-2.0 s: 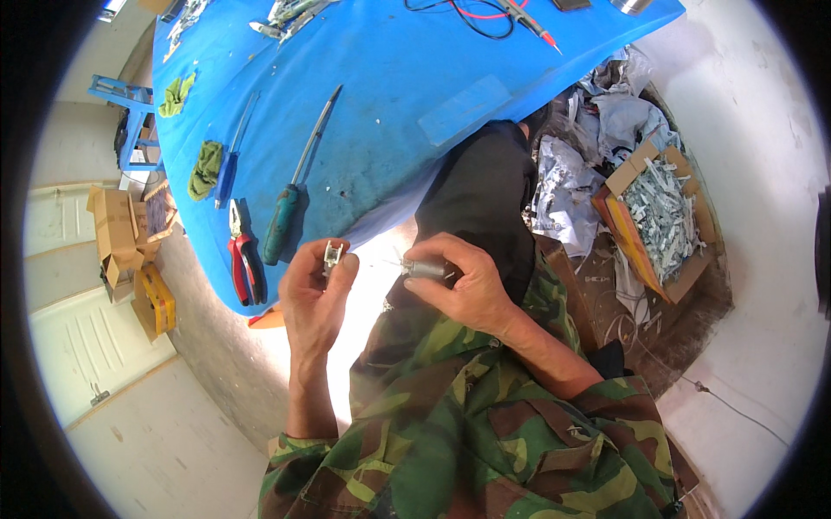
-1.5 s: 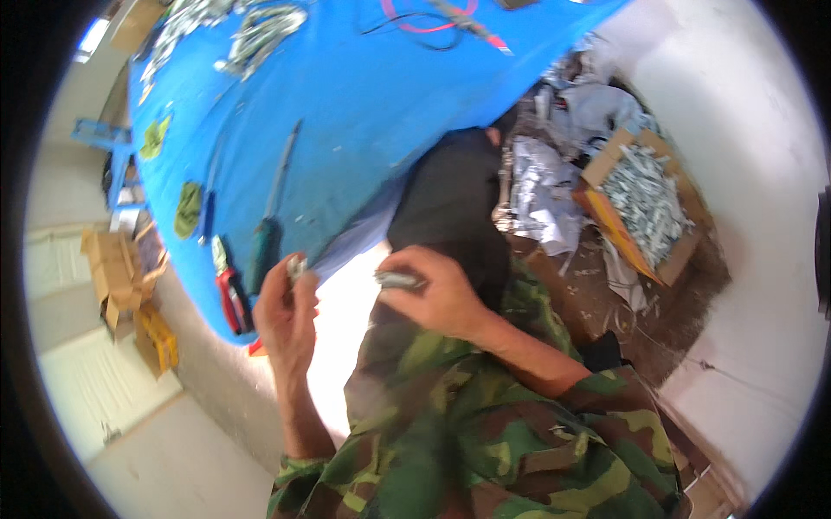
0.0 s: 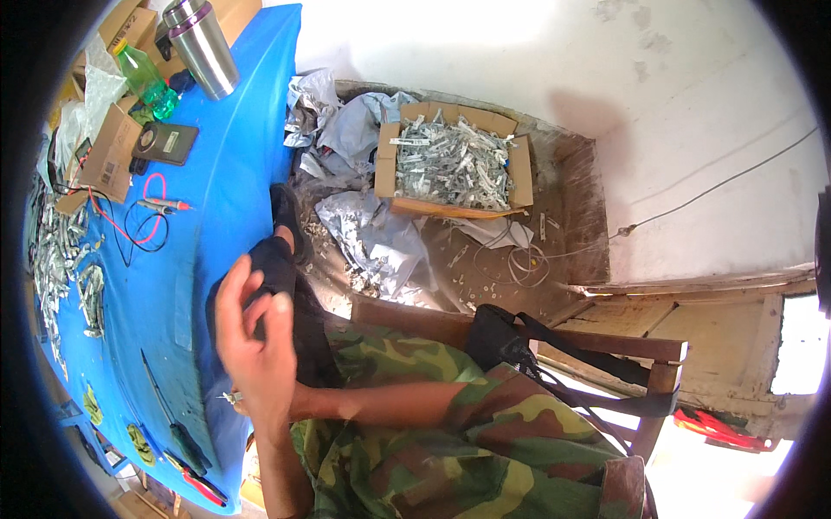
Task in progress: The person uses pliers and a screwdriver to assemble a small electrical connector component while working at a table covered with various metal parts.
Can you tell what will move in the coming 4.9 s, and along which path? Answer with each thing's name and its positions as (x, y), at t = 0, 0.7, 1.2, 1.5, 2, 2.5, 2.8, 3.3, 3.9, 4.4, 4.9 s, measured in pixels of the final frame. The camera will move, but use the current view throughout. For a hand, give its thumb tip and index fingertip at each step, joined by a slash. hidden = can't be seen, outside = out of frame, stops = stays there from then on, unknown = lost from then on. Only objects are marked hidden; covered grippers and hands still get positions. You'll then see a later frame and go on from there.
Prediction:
pronged metal connector: (230, 398) (244, 398) (230, 401) (231, 397) (231, 398) (232, 398) (231, 398) (228, 396) (228, 396) (213, 394) (212, 392)
red-handled pliers: (195, 480) (195, 480) (195, 480) (195, 480) (181, 478) (170, 478) stops
left hand: (269, 301)/(242, 263) (192, 460)/(187, 458) (204, 462)/(194, 462) (198, 448)/(185, 447) (198, 477)/(191, 480) (152, 447)/(146, 449) (156, 446)/(149, 446) (196, 442)/(181, 440) (184, 477)/(183, 479) (185, 477)/(183, 479) (171, 469)/(168, 469)
right hand: (248, 410)/(248, 405) (241, 411)/(241, 403) (232, 415)/(228, 404) (234, 410)/(228, 401) (236, 410)/(230, 403) (236, 409)/(231, 402) (235, 409)/(229, 401) (230, 409)/(225, 399) (231, 409)/(226, 395) (218, 403)/(215, 392) (216, 401)/(214, 388)

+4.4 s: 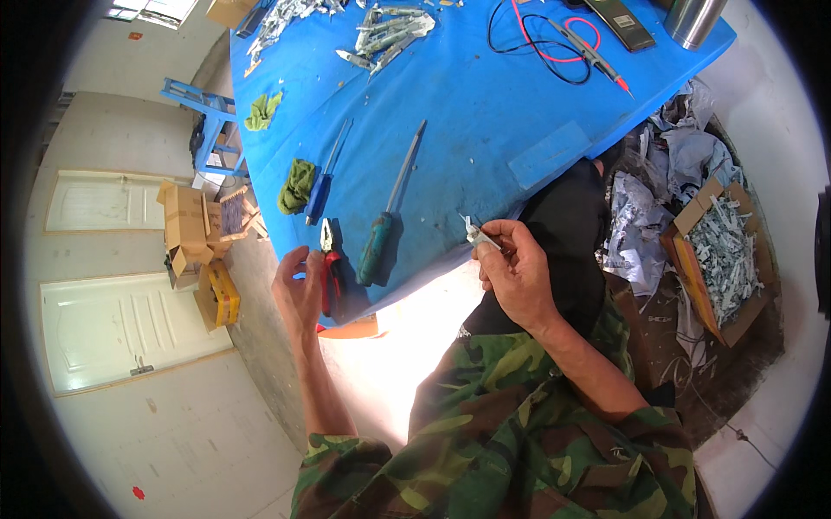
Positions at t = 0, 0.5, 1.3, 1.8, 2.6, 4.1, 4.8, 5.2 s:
green-handled screwdriver: (388, 211) (388, 211) (377, 224) (362, 293) (379, 292) (386, 197) stops
left hand: (315, 252)/(305, 249) (308, 233)/(301, 228) (365, 265)/(354, 253) (332, 329)/(327, 298) (338, 330)/(336, 302) (382, 229)/(364, 214) stops
right hand: (480, 249)/(481, 236) (473, 243)/(481, 230) (468, 244)/(481, 229) (468, 242)/(481, 230) (468, 246)/(478, 230) (505, 248)/(502, 258) (501, 243)/(510, 244) (496, 235)/(505, 244)

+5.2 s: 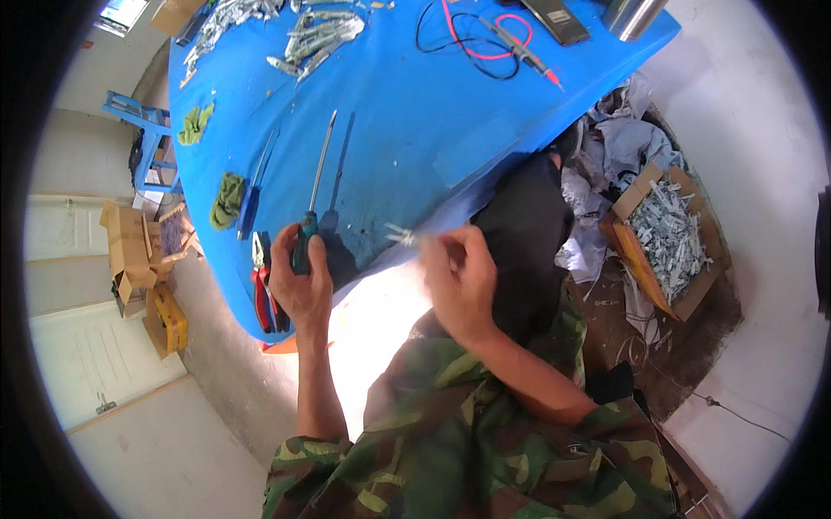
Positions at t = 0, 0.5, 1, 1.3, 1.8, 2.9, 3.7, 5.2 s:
pronged metal connector: (409, 239) (416, 243) (439, 224) (440, 227) (438, 232) (438, 237) (436, 234) (436, 229)
blue-handled screwdriver: (253, 189) (253, 189) (253, 189) (253, 189) (253, 189) (253, 189) (292, 247) (392, 304)
left hand: (313, 238)/(293, 226) (317, 239)/(298, 225) (318, 239)/(300, 224) (314, 241)/(297, 225) (316, 240)/(298, 224) (269, 250)/(253, 240) (292, 273)/(286, 261) (382, 330)/(377, 301)
right hand: (423, 234)/(434, 242) (444, 230)/(432, 241) (458, 226)/(446, 244) (457, 224)/(444, 241) (455, 224)/(429, 243) (451, 227)/(426, 244) stops

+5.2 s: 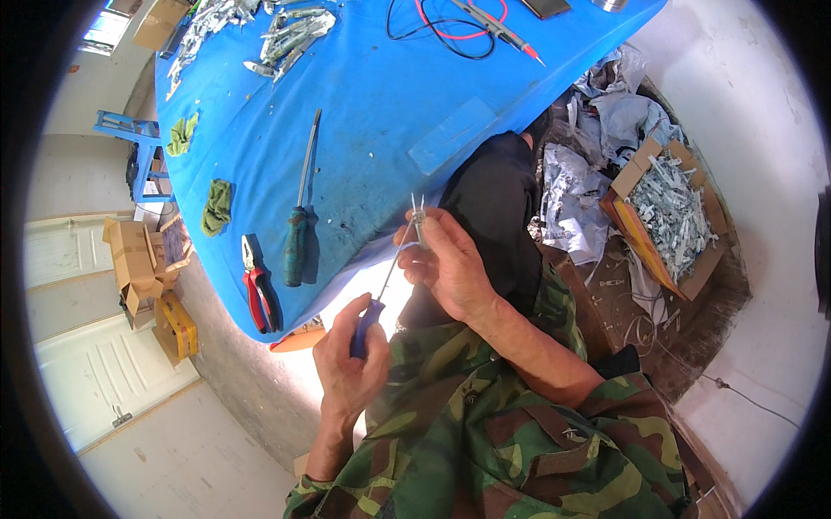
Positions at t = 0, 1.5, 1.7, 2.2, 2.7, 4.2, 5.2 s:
blue-handled screwdriver: (378, 300) (387, 298) (393, 296) (403, 289) (402, 285) (381, 304) (399, 295)
left hand: (371, 327)/(364, 297) (388, 317)/(378, 294) (396, 315)/(384, 293) (406, 308)/(394, 287) (405, 300)/(394, 280) (379, 322)/(369, 300) (403, 311)/(389, 292)

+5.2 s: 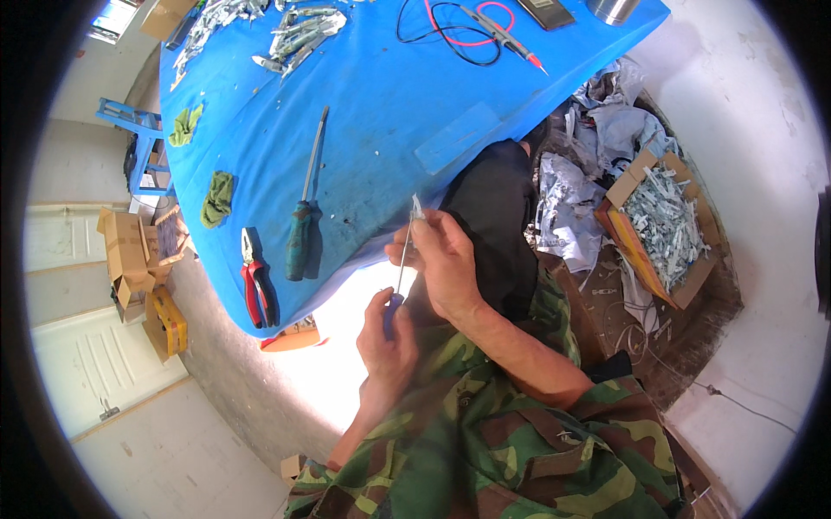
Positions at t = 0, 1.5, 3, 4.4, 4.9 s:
blue-handled screwdriver: (397, 293) (406, 289) (400, 288) (402, 283) (407, 279)
left hand: (400, 309)/(388, 290) (410, 307)/(402, 286) (404, 305)/(397, 286) (407, 297)/(399, 269) (410, 293)/(406, 274)

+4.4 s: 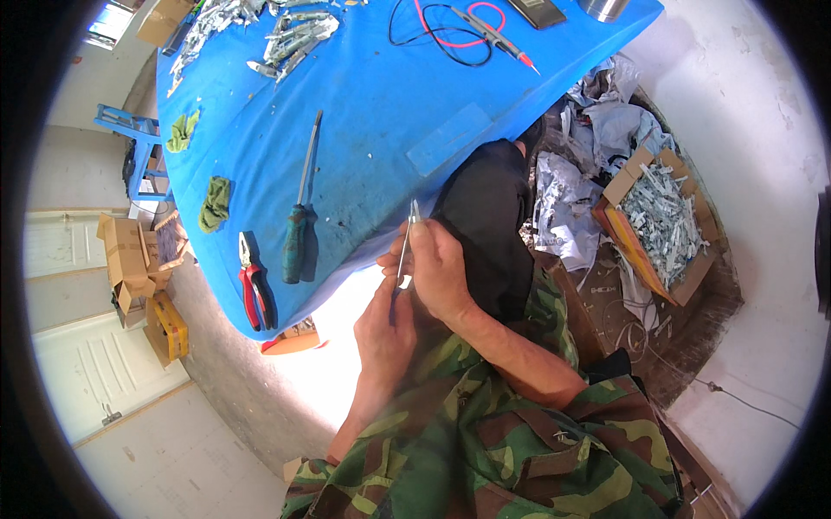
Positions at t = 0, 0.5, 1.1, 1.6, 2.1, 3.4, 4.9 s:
pronged metal connector: (414, 215) (415, 218) (425, 222) (439, 229) (442, 231) (429, 217) (425, 218)
blue-handled screwdriver: (397, 284) (403, 280) (413, 281) (425, 284) (412, 285) (226, 230) (242, 225)
red-handled pliers: (252, 279) (252, 279) (252, 279) (252, 279) (252, 279) (252, 279) (417, 288)
left hand: (403, 297)/(395, 270) (406, 293)/(402, 275) (413, 293)/(411, 272) (424, 290)/(424, 270) (411, 286)/(408, 271) (235, 242)/(223, 230) (401, 319)/(424, 289)
right hand: (417, 222)/(401, 233) (412, 225)/(401, 228) (425, 233)/(414, 234) (438, 239)/(436, 236) (441, 243)/(445, 237) (433, 221)/(418, 223) (429, 224)/(414, 226)

